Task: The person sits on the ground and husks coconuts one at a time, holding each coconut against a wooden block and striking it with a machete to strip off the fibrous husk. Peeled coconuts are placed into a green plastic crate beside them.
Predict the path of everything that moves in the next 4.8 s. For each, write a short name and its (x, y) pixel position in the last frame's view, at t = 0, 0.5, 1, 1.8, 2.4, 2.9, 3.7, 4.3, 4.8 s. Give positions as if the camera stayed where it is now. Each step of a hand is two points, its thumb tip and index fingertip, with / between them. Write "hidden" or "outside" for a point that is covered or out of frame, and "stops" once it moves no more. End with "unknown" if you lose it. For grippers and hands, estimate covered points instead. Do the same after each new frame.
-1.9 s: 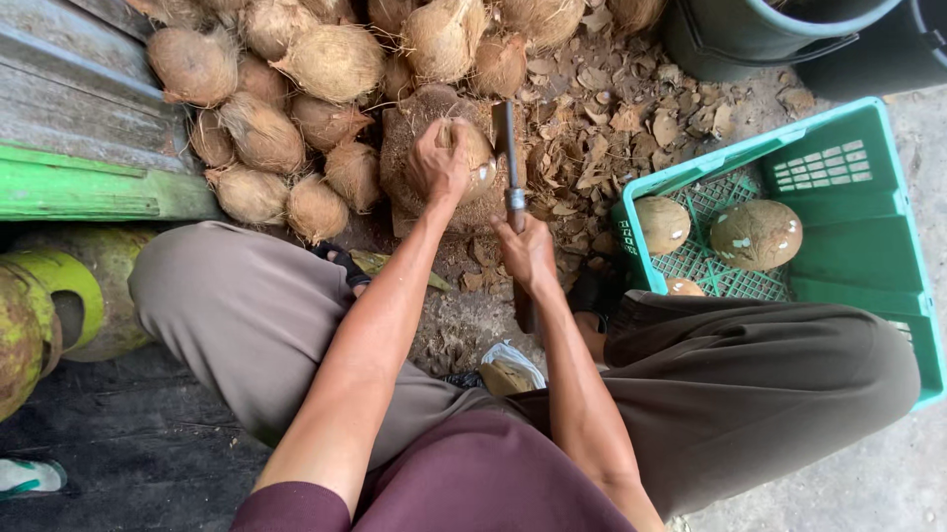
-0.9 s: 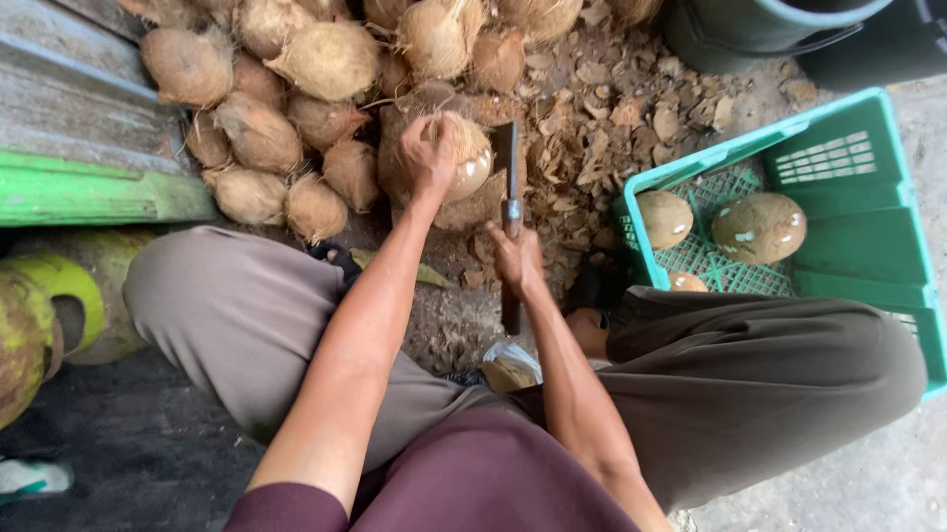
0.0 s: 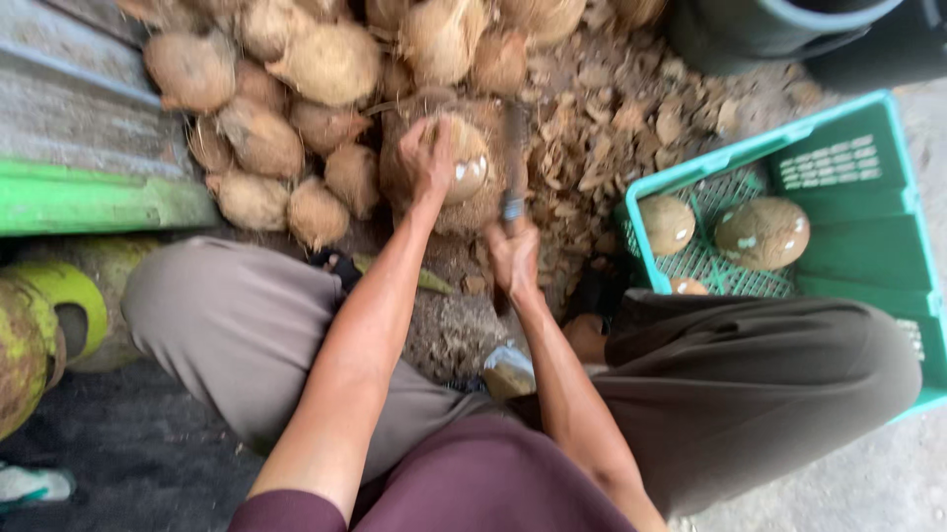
left hand: (447, 108)/(440, 116) (453, 112)/(440, 114) (454, 124)/(433, 124) (456, 124)/(435, 143) (466, 126)/(442, 141) (434, 115)/(419, 125) (453, 128)/(429, 131) (444, 121)/(401, 130) (453, 129)/(434, 125)
right hand: (487, 212)/(494, 223) (489, 217)/(501, 239) (478, 231)/(490, 245) (496, 221)/(499, 237) (498, 224)/(503, 238) (493, 217)/(504, 237) (500, 221)/(507, 237) (502, 228)/(495, 234) (500, 212)/(507, 228)

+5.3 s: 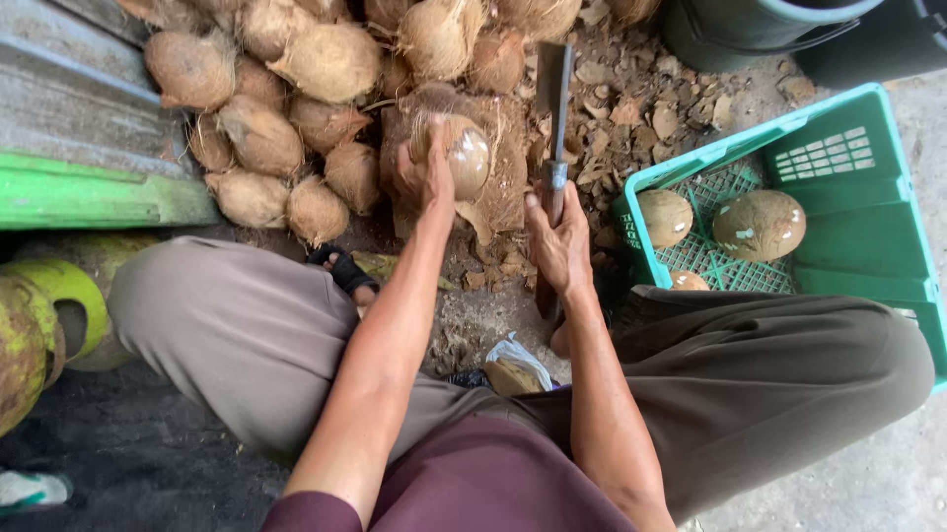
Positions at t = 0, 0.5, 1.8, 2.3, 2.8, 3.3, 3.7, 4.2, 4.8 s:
machete with wooden handle: (556, 177) (515, 211) (523, 203) (529, 195) (517, 214) (518, 207) (502, 221) (528, 197) (497, 215)
left hand: (438, 119)/(418, 133) (451, 113)/(447, 126) (450, 115)/(450, 128) (450, 119)/(447, 129) (450, 116)/(450, 126) (451, 117)/(446, 132) (448, 118)/(446, 135) (451, 123)/(425, 106) (423, 120)/(384, 142)
right hand: (527, 200)/(532, 200) (502, 219)/(511, 242) (498, 219)/(509, 239) (501, 217)/(506, 239) (498, 230)/(506, 251) (495, 223)/(504, 245) (488, 232)/(499, 257) (507, 210)/(516, 226) (476, 225)/(487, 243)

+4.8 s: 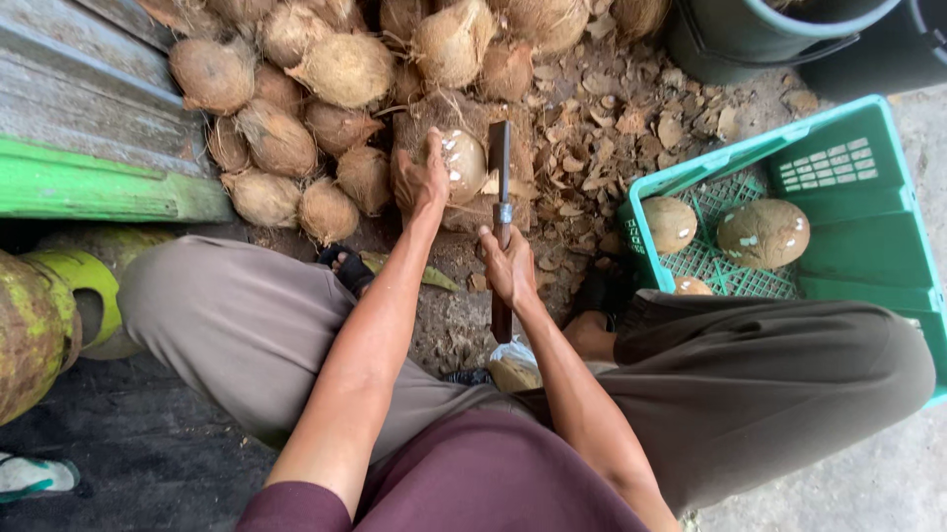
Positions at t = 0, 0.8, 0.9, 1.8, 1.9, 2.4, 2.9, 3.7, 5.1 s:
machete with wooden handle: (503, 219) (536, 208) (556, 200) (512, 203) (527, 187) (545, 178) (509, 205) (518, 200) (517, 209)
left hand: (433, 125)/(394, 145) (437, 129)/(411, 142) (453, 138)/(415, 121) (445, 108)/(447, 130) (451, 104)/(452, 129) (454, 104)/(452, 119) (453, 103)/(450, 122) (432, 114)/(438, 132) (451, 113)/(441, 129)
right hand: (482, 228)/(493, 246) (519, 220)/(529, 231) (532, 213)/(539, 225) (499, 206)/(512, 232) (505, 206)/(515, 228) (514, 196)/(519, 221) (503, 220)/(507, 230) (500, 217)/(512, 238) (505, 226)/(507, 234)

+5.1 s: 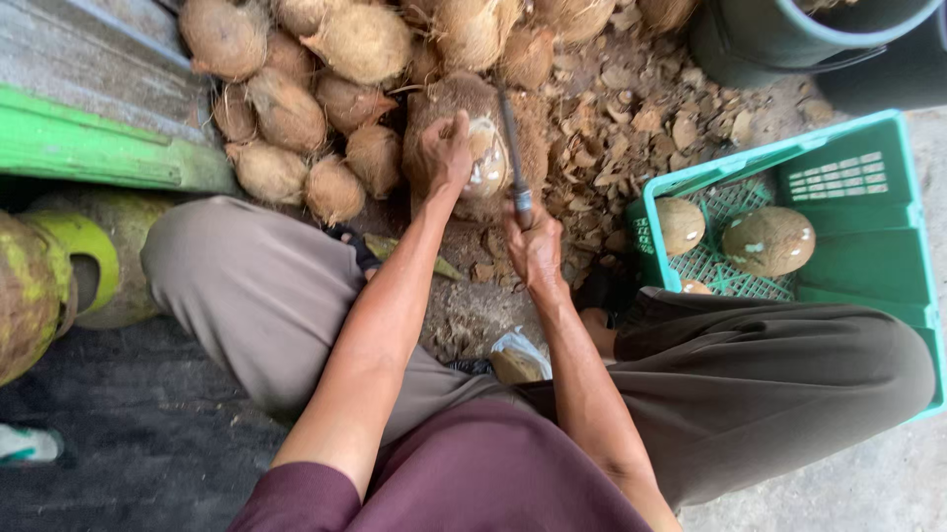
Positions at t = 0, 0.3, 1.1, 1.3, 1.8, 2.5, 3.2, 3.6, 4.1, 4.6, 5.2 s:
partly shelled coconut: (471, 157) (468, 158) (461, 155) (462, 166) (454, 173) (456, 173) (457, 173) (454, 175) (438, 170) (452, 166) (464, 162)
machete with wooden handle: (524, 202) (518, 199) (531, 201) (516, 214) (511, 219) (529, 202) (527, 206) (532, 197) (511, 218) (534, 192) (518, 203)
left hand: (464, 100)/(451, 116) (463, 101)/(458, 117) (434, 113)/(443, 128) (462, 127)/(455, 119) (450, 133)/(448, 128) (449, 138)/(447, 130) (453, 140)/(448, 128) (444, 141)/(442, 131) (404, 137)/(398, 140) (457, 129)/(441, 129) (462, 96)/(454, 125)
right hand: (510, 219)/(512, 227) (505, 211)/(517, 235) (507, 214)/(514, 234) (495, 227)/(503, 243) (491, 227)/(504, 241) (509, 217)/(520, 237) (498, 225)/(499, 237) (505, 216)/(515, 237) (493, 231)/(501, 247) (515, 208)/(525, 221) (507, 210)/(510, 231)

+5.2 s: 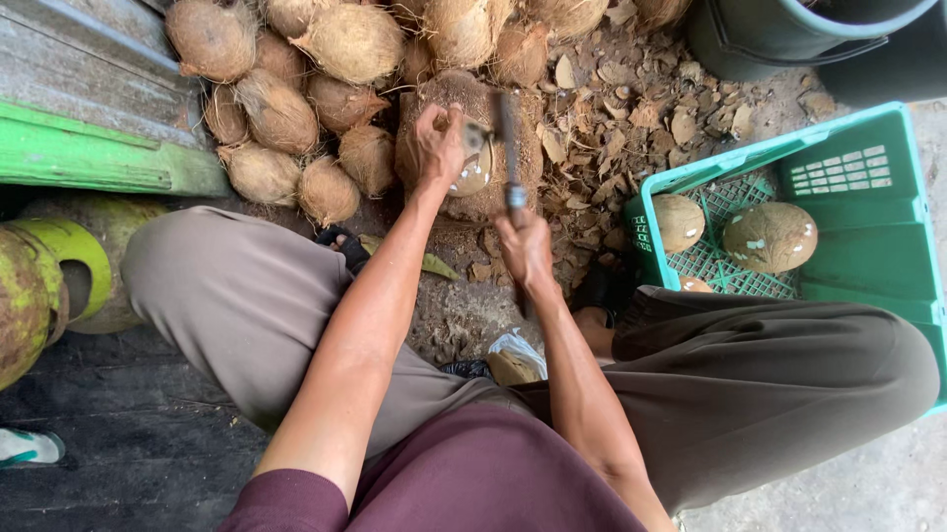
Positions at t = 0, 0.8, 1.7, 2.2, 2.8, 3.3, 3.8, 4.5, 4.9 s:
machete with wooden handle: (515, 199) (518, 193) (518, 207) (508, 205) (507, 210) (501, 219) (532, 186) (510, 216) (533, 186)
left hand: (457, 91)/(449, 120) (453, 104)/(456, 122) (446, 102)/(443, 121) (447, 98)/(441, 123) (436, 118)/(438, 124) (424, 112)/(421, 117) (445, 138)/(415, 127) (460, 124)/(433, 124) (465, 126)/(428, 119)
right hand: (504, 207)/(507, 228) (500, 206)/(508, 225) (494, 214)/(502, 231) (484, 215)/(497, 237) (488, 224)/(495, 240) (477, 224)/(487, 244) (505, 204)/(515, 225) (492, 229)/(504, 245) (509, 204)/(519, 226)

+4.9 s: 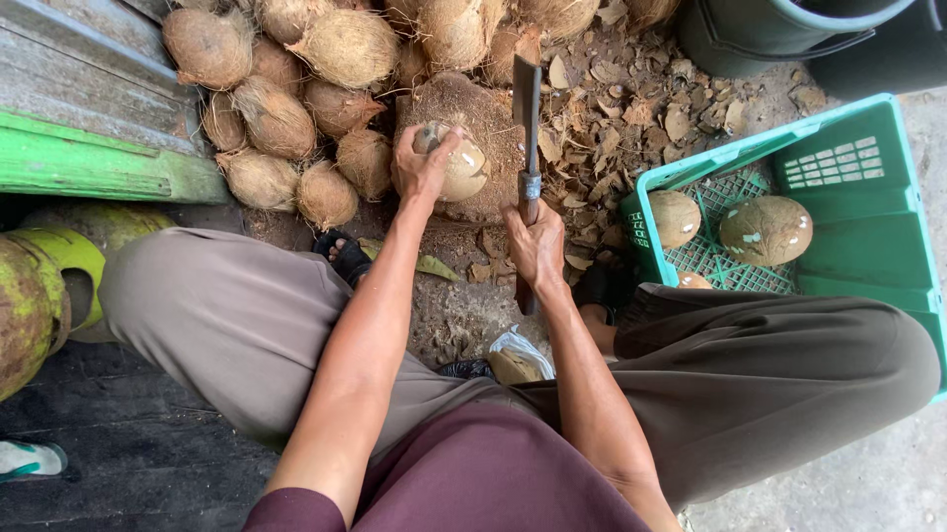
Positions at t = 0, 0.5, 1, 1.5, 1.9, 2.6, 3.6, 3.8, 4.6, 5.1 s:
machete with wooden handle: (530, 186) (518, 212) (525, 216) (525, 197) (506, 219) (517, 190) (503, 188) (516, 184) (503, 208) (510, 204)
left hand: (462, 129)/(424, 123) (475, 124)/(439, 140) (461, 129)/(439, 131) (449, 116)/(438, 125) (449, 119)/(433, 118) (442, 103)/(445, 121) (445, 106)/(449, 127) (449, 109)/(445, 128) (442, 100)/(446, 132) (449, 108)/(448, 135)
right hand: (506, 205)/(517, 226) (502, 222)/(511, 244) (508, 233)/(521, 246) (500, 220)/(506, 232) (495, 234)/(506, 247) (492, 202)/(508, 226) (486, 204)/(499, 227) (501, 214)/(514, 219) (493, 230)/(511, 239) (490, 228)/(502, 251)

